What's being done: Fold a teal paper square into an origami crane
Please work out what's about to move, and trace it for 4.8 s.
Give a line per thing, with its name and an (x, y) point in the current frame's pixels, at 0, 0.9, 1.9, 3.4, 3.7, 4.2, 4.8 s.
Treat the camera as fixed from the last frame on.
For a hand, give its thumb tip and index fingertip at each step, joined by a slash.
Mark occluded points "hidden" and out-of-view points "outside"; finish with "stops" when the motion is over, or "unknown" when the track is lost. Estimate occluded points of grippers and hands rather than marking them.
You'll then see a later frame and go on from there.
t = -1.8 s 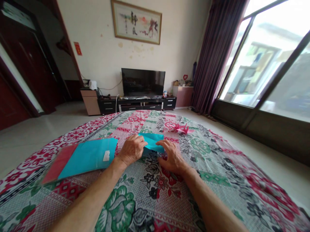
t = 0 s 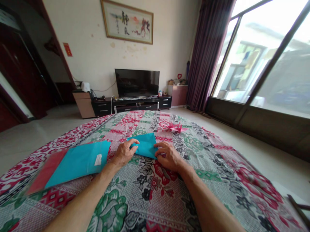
teal paper square: (145, 145) (138, 148) stops
left hand: (137, 146)/(139, 143) (127, 145)/(131, 144) (130, 147)/(131, 145) (132, 150)/(131, 144) stops
right hand: (160, 157)/(155, 158) (141, 169)/(139, 173) (139, 174)/(136, 177) (141, 160)/(136, 160) (139, 166)/(137, 160) (138, 169)/(137, 159) (137, 170)/(137, 160)

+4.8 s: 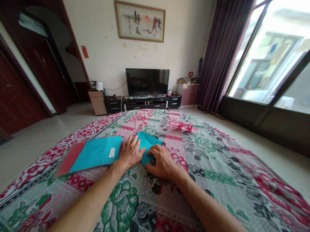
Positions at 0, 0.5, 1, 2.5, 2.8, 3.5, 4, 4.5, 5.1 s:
right hand: (147, 166)/(147, 156) (148, 166)/(147, 156) (149, 166)/(145, 158) (151, 165)/(142, 167) (151, 165)/(142, 167) (151, 165)/(142, 167) (150, 165)/(142, 167) (152, 166)/(142, 168) (151, 168)/(144, 172)

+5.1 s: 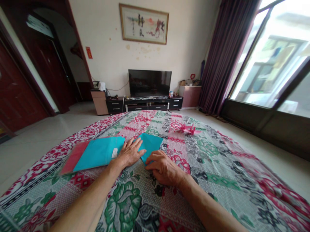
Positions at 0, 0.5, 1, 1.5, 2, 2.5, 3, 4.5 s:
right hand: (154, 169)/(147, 174) (153, 172)/(147, 175) (153, 171)/(146, 174) (154, 171)/(146, 174) (154, 172)/(146, 174) (154, 171)/(147, 174) (148, 163)/(142, 165) (146, 165)/(140, 151)

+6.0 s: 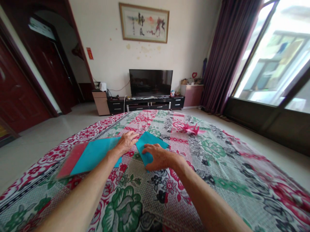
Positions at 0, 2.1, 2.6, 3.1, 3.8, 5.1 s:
left hand: (137, 140)/(139, 135) (138, 137)/(134, 143) (133, 142)/(139, 132) (136, 147)/(142, 142) (135, 148)/(142, 143) (139, 154)/(142, 153)

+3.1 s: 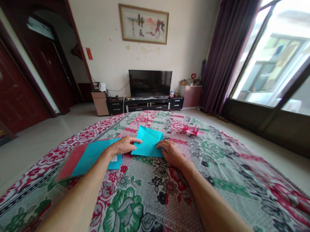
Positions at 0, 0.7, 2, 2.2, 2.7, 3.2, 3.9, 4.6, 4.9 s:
left hand: (136, 148)/(142, 143) (136, 149)/(142, 144) (139, 155)/(142, 154) (138, 155)/(142, 152) (135, 156)/(139, 155) (140, 159)/(144, 159) (153, 154)/(150, 155) (153, 155)/(157, 149) (153, 155)/(155, 155)
right hand: (162, 149)/(155, 149) (162, 155)/(155, 148) (161, 154)/(155, 149) (162, 154)/(157, 153) (161, 152)/(158, 152) (167, 151)/(161, 151) (167, 150)/(162, 149) (166, 146)/(164, 148) (166, 146)/(165, 147)

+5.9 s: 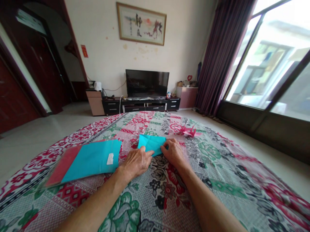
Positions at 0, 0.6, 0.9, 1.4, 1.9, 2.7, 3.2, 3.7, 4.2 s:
left hand: (151, 157)/(151, 157) (151, 157)/(151, 156) (151, 156)/(151, 156) (151, 156)/(151, 155) (150, 156)/(151, 156) (151, 156)/(150, 156) (151, 157)/(151, 156) (140, 152)/(145, 150) (139, 158)/(141, 159)

